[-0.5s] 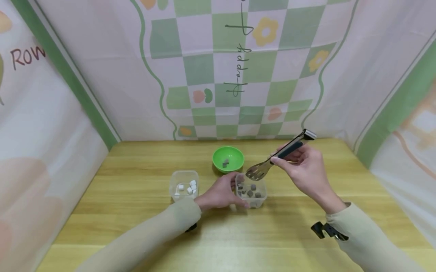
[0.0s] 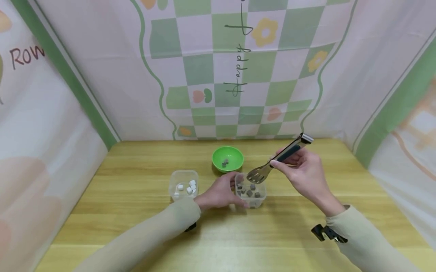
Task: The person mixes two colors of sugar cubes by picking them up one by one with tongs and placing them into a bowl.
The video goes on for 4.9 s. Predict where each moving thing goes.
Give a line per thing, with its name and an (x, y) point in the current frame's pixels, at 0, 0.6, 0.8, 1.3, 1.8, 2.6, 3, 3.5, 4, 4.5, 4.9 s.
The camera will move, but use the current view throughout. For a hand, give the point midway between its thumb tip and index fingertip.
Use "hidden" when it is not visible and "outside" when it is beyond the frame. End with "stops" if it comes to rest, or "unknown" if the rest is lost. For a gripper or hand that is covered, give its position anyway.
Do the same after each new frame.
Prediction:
metal tongs with black grip: (281, 158) (274, 164) (272, 166) (264, 168) (264, 167) (262, 165) (258, 164) (262, 163) (271, 153) (273, 138) (262, 137)
brown sugar cube: (243, 191) (243, 191) hidden hidden hidden hidden hidden hidden (248, 181) (245, 165) (239, 162)
right hand: (283, 158) (277, 166) (275, 167) (268, 167) (267, 166) (265, 166) (262, 166) (266, 163) (274, 155) (276, 138) (266, 137)

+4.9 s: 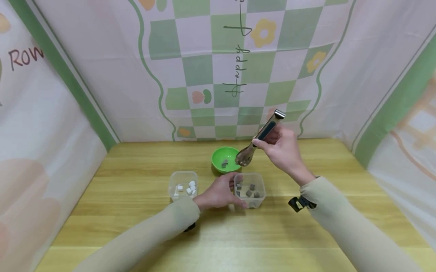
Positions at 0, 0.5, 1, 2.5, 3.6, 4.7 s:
metal tongs with black grip: (262, 137) (254, 138) (269, 140) (260, 167) stops
brown sugar cube: (238, 162) (234, 161) (227, 166) stops
right hand: (266, 138) (259, 138) (272, 141) (264, 167) stops

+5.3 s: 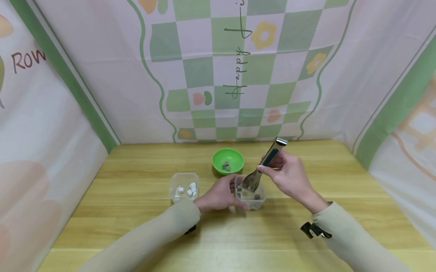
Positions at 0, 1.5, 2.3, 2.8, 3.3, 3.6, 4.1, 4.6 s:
metal tongs with black grip: (266, 163) (251, 139) (266, 141) (268, 154) (260, 169) stops
brown sugar cube: (246, 188) (232, 163) (230, 169) stops
right hand: (269, 164) (257, 139) (268, 142) (270, 157) (265, 170) stops

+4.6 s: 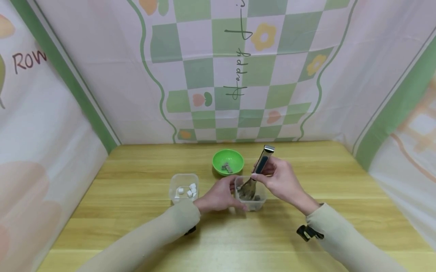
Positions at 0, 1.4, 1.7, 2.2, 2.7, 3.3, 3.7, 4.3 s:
metal tongs with black grip: (258, 172) (261, 139) (255, 139) (251, 140) (265, 145) (264, 166) (258, 168) (257, 168)
brown sugar cube: (243, 196) (238, 165) (235, 163) (228, 167) hidden hidden hidden hidden
right hand: (262, 172) (266, 140) (259, 139) (257, 140) (269, 145) (267, 167) (261, 169) (260, 170)

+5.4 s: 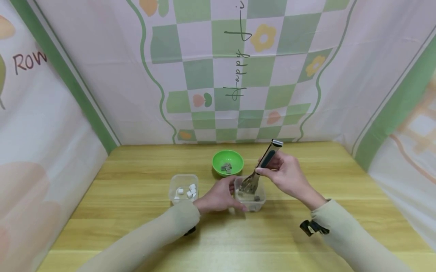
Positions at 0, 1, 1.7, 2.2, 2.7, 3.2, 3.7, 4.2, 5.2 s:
metal tongs with black grip: (262, 165) (262, 141) (254, 139) (267, 143) (276, 153) (273, 161) (265, 168) stops
brown sugar cube: (243, 190) (238, 166) (231, 169) stops
right hand: (266, 166) (265, 141) (258, 139) (271, 145) (279, 154) (276, 162) (268, 169) stops

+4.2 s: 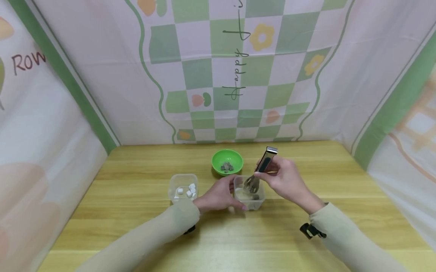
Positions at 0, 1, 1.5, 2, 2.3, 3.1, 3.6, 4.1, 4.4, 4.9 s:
metal tongs with black grip: (262, 169) (262, 169) (266, 161) (265, 147) (257, 143) (254, 141) (268, 155) (265, 168) (262, 171) (258, 172)
brown sugar cube: hidden (249, 191) (246, 185) (241, 171) (236, 166) (229, 166) hidden hidden hidden hidden
right hand: (264, 171) (265, 170) (269, 163) (268, 148) (261, 144) (257, 142) (271, 157) (269, 171) (266, 173) (263, 175)

